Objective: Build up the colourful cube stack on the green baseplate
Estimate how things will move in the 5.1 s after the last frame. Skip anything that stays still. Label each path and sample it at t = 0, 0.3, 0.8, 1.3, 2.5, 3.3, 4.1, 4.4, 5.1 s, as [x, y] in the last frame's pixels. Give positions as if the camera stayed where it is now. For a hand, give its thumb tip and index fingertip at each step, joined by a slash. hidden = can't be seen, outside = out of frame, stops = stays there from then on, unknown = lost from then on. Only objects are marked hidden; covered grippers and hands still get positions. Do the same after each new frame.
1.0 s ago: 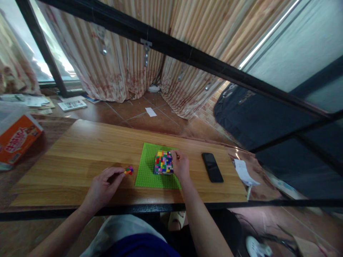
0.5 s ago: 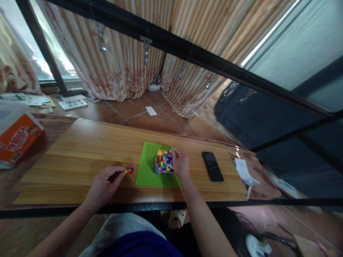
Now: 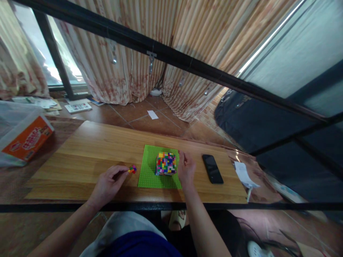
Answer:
small yellow brick: [129, 171] [128, 170] [129, 172] [175, 161] hidden hidden hidden hidden hidden
right hand: [181, 153]/[176, 154] [145, 170]/[139, 167] [131, 171]/[126, 171] [176, 163]/[173, 161] [176, 156]/[174, 155] [174, 155]/[173, 155] [137, 175]/[133, 170] [135, 173]/[132, 169] [174, 163]/[171, 159]

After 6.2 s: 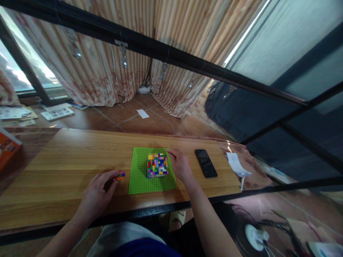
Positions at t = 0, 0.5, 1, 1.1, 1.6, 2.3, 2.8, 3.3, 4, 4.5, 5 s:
small dark blue brick: [124, 175] [124, 175] [124, 175] [124, 175] [124, 175] [124, 175] [124, 175] [124, 175] [122, 175] [136, 171] [151, 166]
small magenta brick: [122, 172] [122, 172] [122, 172] [122, 172] [122, 172] [122, 172] [122, 172] [122, 172] [113, 180] stops
right hand: [170, 154]/[164, 152] [166, 155]/[159, 151] [166, 153]/[161, 149] [166, 153]/[162, 149] [165, 155]/[162, 155] [165, 156]/[162, 155] [163, 156]/[160, 157] [166, 157]/[162, 157] [124, 176]/[120, 177] [119, 180]/[112, 178] [124, 179]/[117, 176]

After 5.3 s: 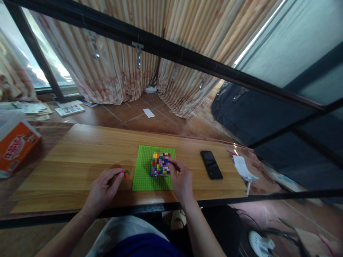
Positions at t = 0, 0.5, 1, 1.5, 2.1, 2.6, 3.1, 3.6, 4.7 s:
small dark blue brick: [168, 161] [169, 156] [171, 154] hidden hidden hidden hidden hidden hidden
small magenta brick: [122, 174] [123, 171] [123, 172] [123, 171] [123, 172] [123, 172] [120, 174] [136, 167] [169, 156]
right hand: [169, 164]/[165, 161] [171, 158]/[167, 156] [172, 156]/[170, 154] [170, 153]/[168, 153] [170, 153]/[166, 155] [153, 161]/[148, 160] [123, 175]/[120, 174] [139, 170]/[134, 169] [170, 156]/[169, 158]

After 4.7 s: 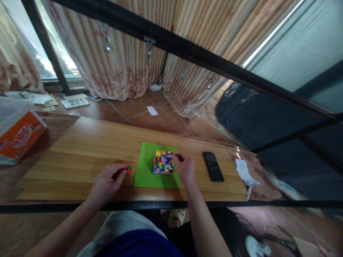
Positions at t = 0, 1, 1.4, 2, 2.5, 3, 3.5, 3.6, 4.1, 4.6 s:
small red brick: hidden [126, 169] [125, 169] hidden hidden hidden [133, 170] [143, 168] [177, 152] [172, 152]
right hand: [173, 155]/[171, 156] [172, 153]/[171, 154] [178, 153]/[174, 152] [130, 177]/[129, 176] [132, 173]/[129, 173] [131, 173]/[126, 172] [136, 173]/[131, 171] [146, 171]/[140, 169] [179, 155]/[174, 153] [176, 154]/[169, 152]

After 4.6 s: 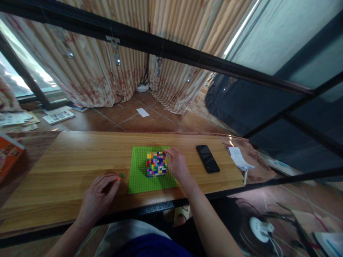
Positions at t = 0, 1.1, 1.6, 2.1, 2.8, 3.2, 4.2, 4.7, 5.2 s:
small orange brick: [118, 178] [118, 179] [119, 179] [116, 179] [118, 179] [169, 160] [166, 155] stops
right hand: [167, 154]/[160, 152] [164, 155]/[162, 154] [165, 154]/[162, 153] [140, 167]/[134, 166] [120, 179]/[115, 180] [170, 161]/[167, 159] [166, 156]/[164, 155] [168, 154]/[165, 152] [167, 153]/[166, 151]

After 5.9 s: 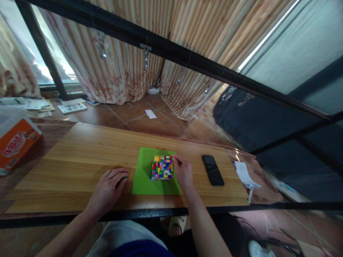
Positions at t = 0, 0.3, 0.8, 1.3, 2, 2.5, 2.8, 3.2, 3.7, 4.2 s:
small green brick: hidden hidden [124, 177] [133, 191] [173, 172] [172, 161] [172, 160] [171, 159] [171, 159] hidden
left hand: [127, 180]/[129, 177] [126, 178]/[127, 176] [123, 179]/[126, 176] [130, 194]/[133, 186] [123, 181]/[124, 179] [123, 177]/[122, 174] [123, 178]/[123, 174] [122, 178]/[123, 174] [122, 178]/[123, 175] [131, 191]/[129, 184]
right hand: [174, 159]/[169, 158] [173, 159]/[168, 158] [147, 175]/[141, 173] [136, 192]/[131, 190] [175, 175]/[170, 172] [174, 163]/[169, 160] [174, 162]/[170, 160] [172, 159]/[169, 159] [172, 159]/[169, 158] [143, 188]/[137, 184]

